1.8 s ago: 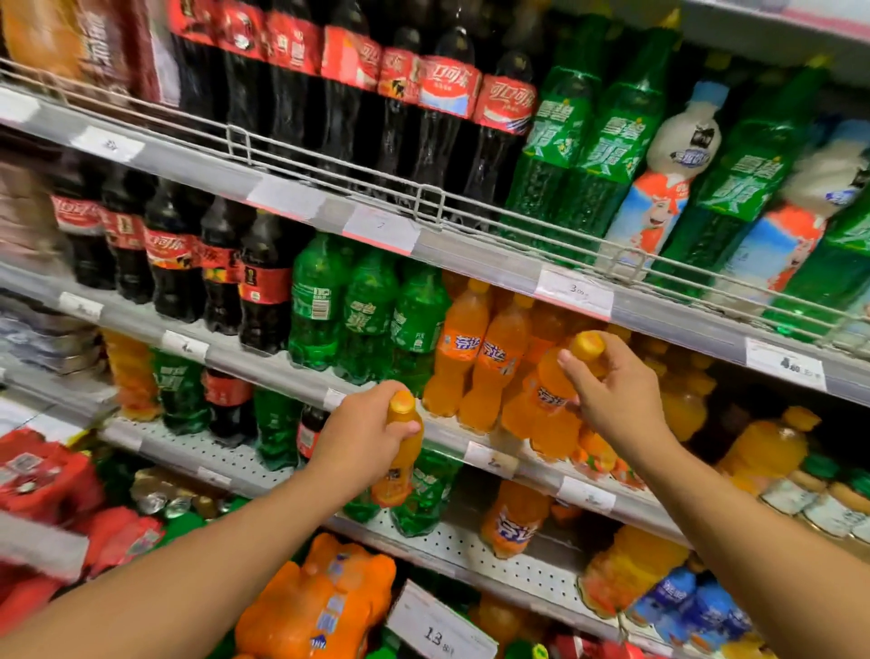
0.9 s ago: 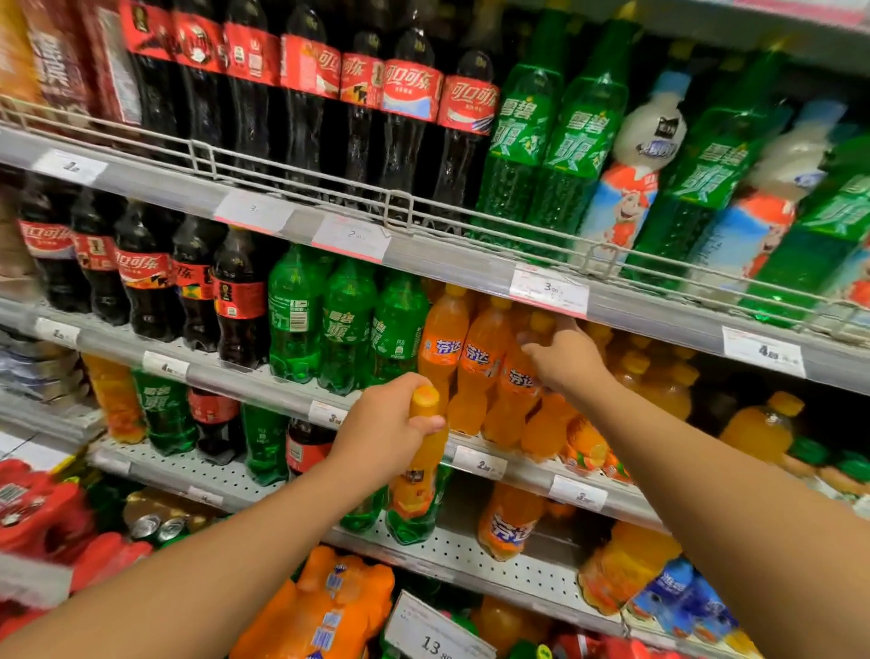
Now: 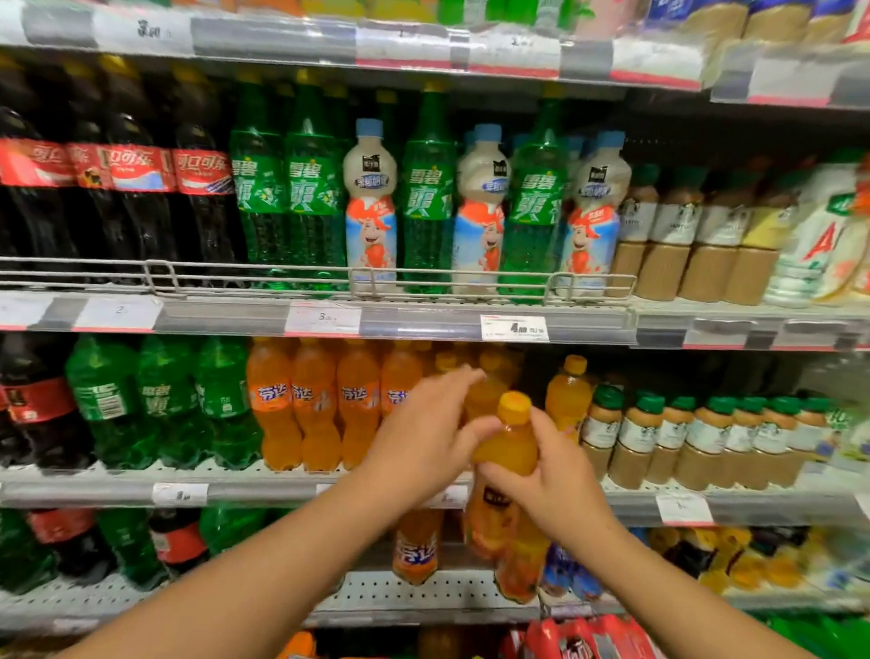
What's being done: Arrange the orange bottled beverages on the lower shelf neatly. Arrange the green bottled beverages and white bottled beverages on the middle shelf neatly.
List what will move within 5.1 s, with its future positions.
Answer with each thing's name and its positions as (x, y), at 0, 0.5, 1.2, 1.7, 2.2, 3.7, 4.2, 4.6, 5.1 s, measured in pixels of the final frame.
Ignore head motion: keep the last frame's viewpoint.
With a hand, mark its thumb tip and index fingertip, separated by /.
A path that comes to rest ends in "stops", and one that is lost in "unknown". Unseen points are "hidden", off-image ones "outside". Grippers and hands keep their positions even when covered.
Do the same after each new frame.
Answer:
orange juice bottle with yellow cap: (500, 476) (544, 412) (525, 415) stops
white drink bottle with blue cap: (370, 208) (370, 208) (370, 208) (370, 208) (370, 208) (369, 214) (374, 182) (523, 206) (664, 253)
left hand: (498, 423)/(483, 367) (421, 384)/(443, 310) (417, 389)/(444, 311) (414, 393)/(441, 315) (417, 379)/(448, 306) (350, 317)/(335, 276) (345, 318)/(328, 281) (381, 307)/(371, 268) (545, 195)/(557, 176)
right hand: (477, 467)/(492, 418) (525, 399)/(548, 358) (516, 396)/(552, 349) (514, 409)/(542, 369) (490, 396)/(502, 359) (320, 156)/(357, 109) (330, 148)/(366, 55) (485, 170)/(549, 48) (660, 225)/(706, 128)

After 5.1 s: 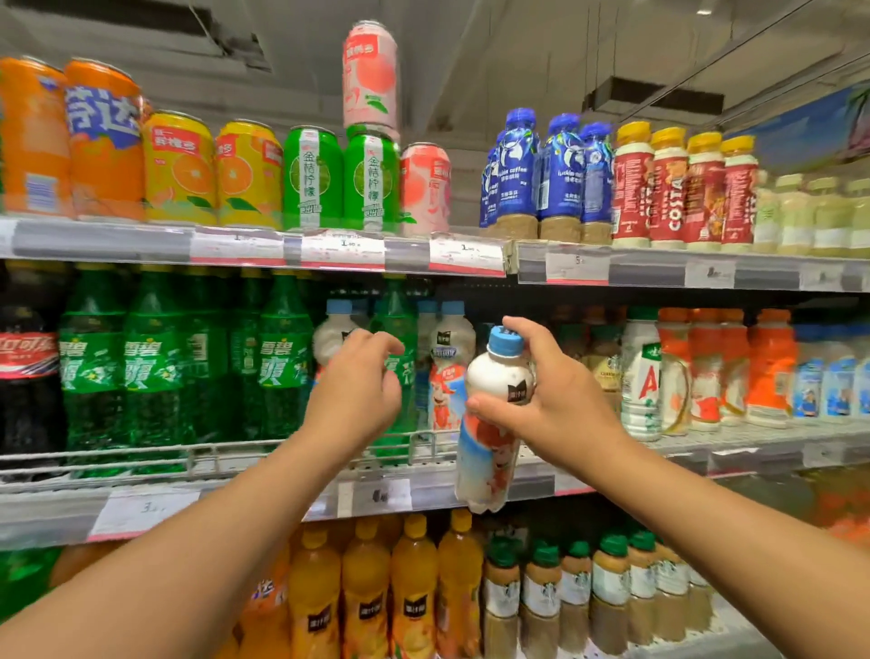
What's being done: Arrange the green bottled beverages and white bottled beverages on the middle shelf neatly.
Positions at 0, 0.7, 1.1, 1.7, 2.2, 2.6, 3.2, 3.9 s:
white drink bottle with blue cap: (493, 420) (501, 406) (504, 406) (496, 408) (492, 417) (486, 425) (391, 366) (388, 379)
green Sprite bottle: (394, 370) (392, 376) (397, 376) (419, 373) (416, 367) (330, 386) (192, 415) (193, 442)
left hand: (386, 367)/(399, 347) (429, 322)/(394, 307) (437, 328)/(412, 298) (468, 354)/(467, 295) (458, 352)/(449, 280) (374, 335)/(343, 289) (218, 328)/(190, 331) (220, 356)/(196, 361)
right hand: (470, 404)/(500, 317) (477, 393)/(511, 311) (481, 388)/(511, 337) (476, 391)/(490, 356) (465, 403)/(482, 365) (457, 414)/(479, 368) (369, 360)/(389, 309) (361, 344)/(406, 328)

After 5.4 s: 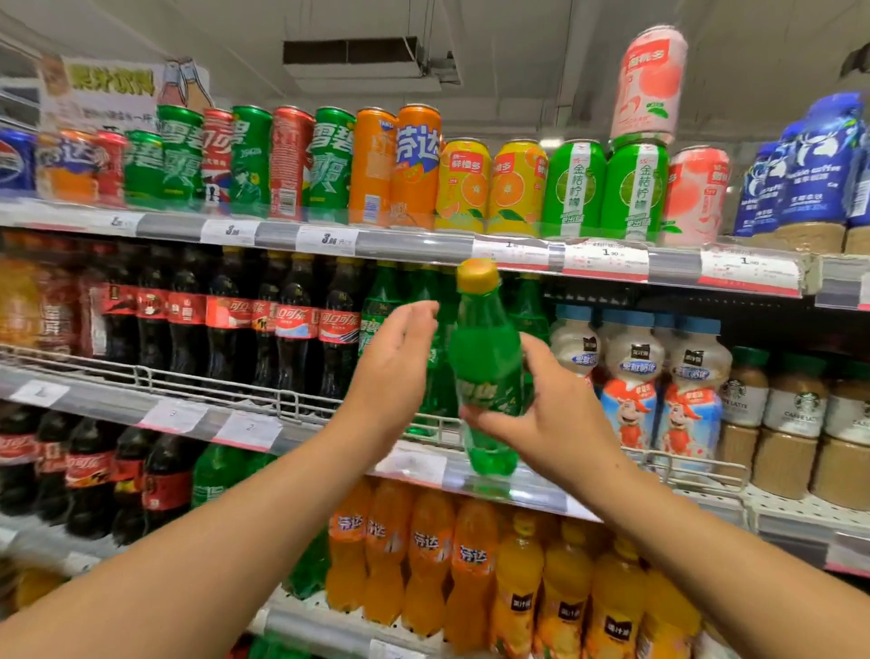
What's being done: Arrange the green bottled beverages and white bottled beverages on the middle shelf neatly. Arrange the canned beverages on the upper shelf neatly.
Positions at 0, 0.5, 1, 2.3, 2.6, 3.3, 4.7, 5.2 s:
green Sprite bottle: (485, 370) (434, 328) (435, 343) (465, 349) (469, 346) (472, 363) stops
left hand: (429, 305)/(448, 308) (432, 328)/(437, 285) (425, 328)/(435, 292) (474, 312)/(459, 279) (464, 320)/(462, 282) (449, 428)/(455, 385) (594, 261)/(567, 229) (588, 260)/(568, 227)
right hand: (459, 412)/(490, 338) (422, 358)/(453, 305) (423, 372)/(457, 332) (449, 350)/(487, 351) (459, 353)/(497, 349) (506, 420)/(497, 389) (602, 491)/(626, 423) (644, 75)/(698, 30)

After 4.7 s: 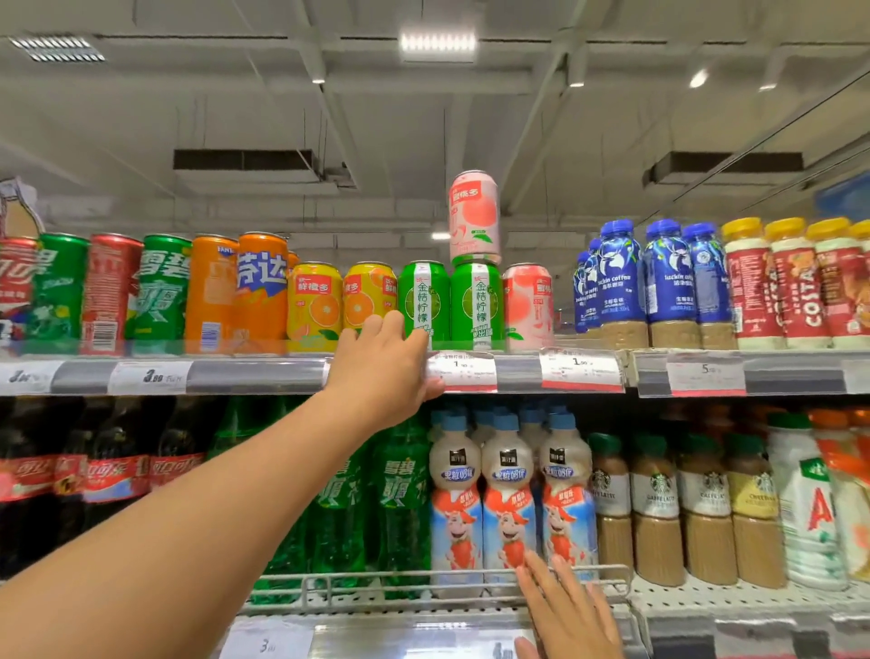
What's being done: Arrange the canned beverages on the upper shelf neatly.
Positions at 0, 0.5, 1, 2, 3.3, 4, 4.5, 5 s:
pink peach drink can: (474, 216) (474, 216) (474, 211) (597, 280) (579, 301) stops
left hand: (446, 374)/(419, 343) (438, 376)/(420, 341) (436, 376)/(417, 342) (463, 368)/(460, 333) (460, 370)/(459, 331) (459, 371)/(458, 332) (402, 403)/(406, 354) (208, 438)/(236, 360)
right hand: (491, 634)/(507, 540) (460, 210)/(498, 176) (442, 208)/(477, 169) (569, 285)/(601, 233) (564, 322)/(579, 257) (566, 333)/(595, 280) (530, 389)/(522, 349) (501, 419)/(508, 347)

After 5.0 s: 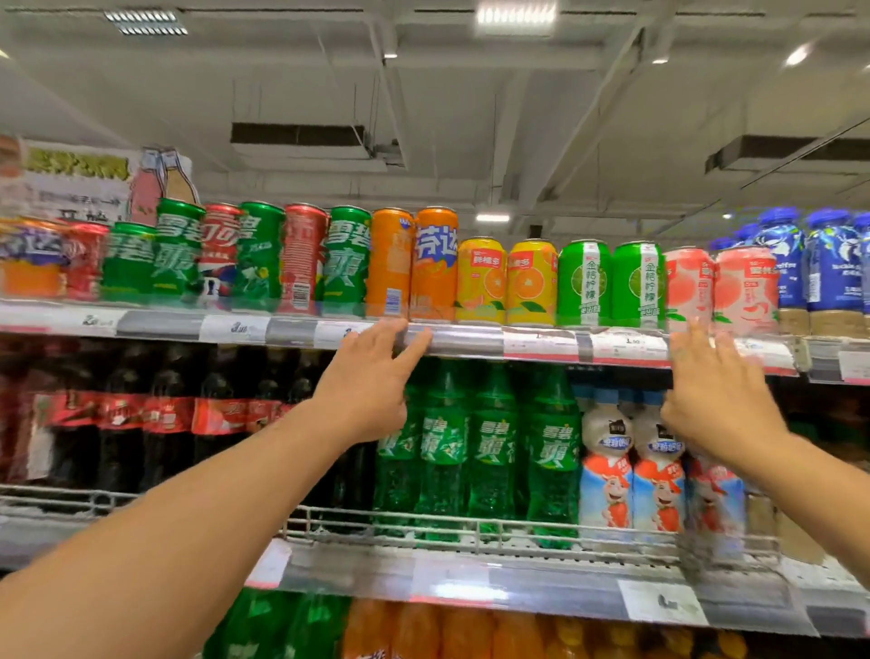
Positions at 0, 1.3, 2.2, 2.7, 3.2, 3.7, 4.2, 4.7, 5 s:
tall red Coca-Cola can: (302, 258) (302, 258) (302, 258) (301, 257) (288, 236) (140, 317) (93, 323) (103, 328) (101, 326)
tall green Sprite can: (175, 253) (175, 253) (175, 253) (175, 253) (175, 253) (175, 253) (175, 253) (138, 242) (120, 246)
left hand: (402, 392)/(424, 324) (219, 380)/(233, 309) (202, 361)/(230, 325) (200, 372)/(232, 322) (185, 379)/(230, 317) (100, 302)/(123, 285) (57, 305)/(82, 294) (65, 312)/(83, 304) (67, 313)/(78, 305)
right hand: (671, 394)/(678, 327) (437, 380)/(439, 325) (288, 242)/(289, 203) (236, 217)/(285, 196) (236, 217)/(272, 189) (93, 277)/(108, 267) (144, 220)/(164, 183) (130, 211)/(138, 189) (100, 217)/(150, 198)

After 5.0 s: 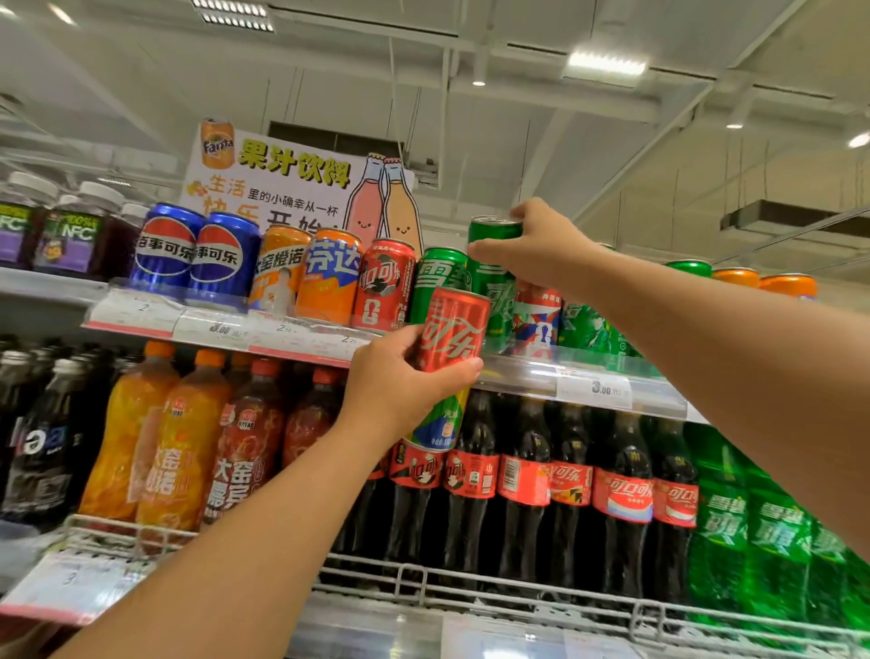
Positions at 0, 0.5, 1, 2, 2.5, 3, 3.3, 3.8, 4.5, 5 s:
tall red Coca-Cola can: (443, 370) (445, 371) (550, 394) (544, 392) (544, 387) (537, 366) (528, 274) (491, 286) (489, 294) (496, 320)
tall green Sprite can: (491, 281) (527, 254) (680, 257) (631, 311) (640, 303) stops
left hand: (477, 361)/(456, 348) (482, 366)/(459, 350) (590, 395)/(572, 371) (589, 387)/(556, 366) (586, 382)/(554, 365) (588, 360)/(533, 336) (470, 401)/(446, 342) (425, 412)/(444, 353) (422, 426)/(440, 362) (446, 444)/(445, 364)
right hand: (467, 246)/(500, 228) (513, 216)/(546, 200) (664, 206)/(691, 197) (618, 262)/(637, 262) (610, 248)/(603, 246) (509, 322)/(531, 321) (521, 212)/(531, 207) (469, 238)/(489, 240) (478, 244)/(501, 214) (592, 418)/(584, 367)

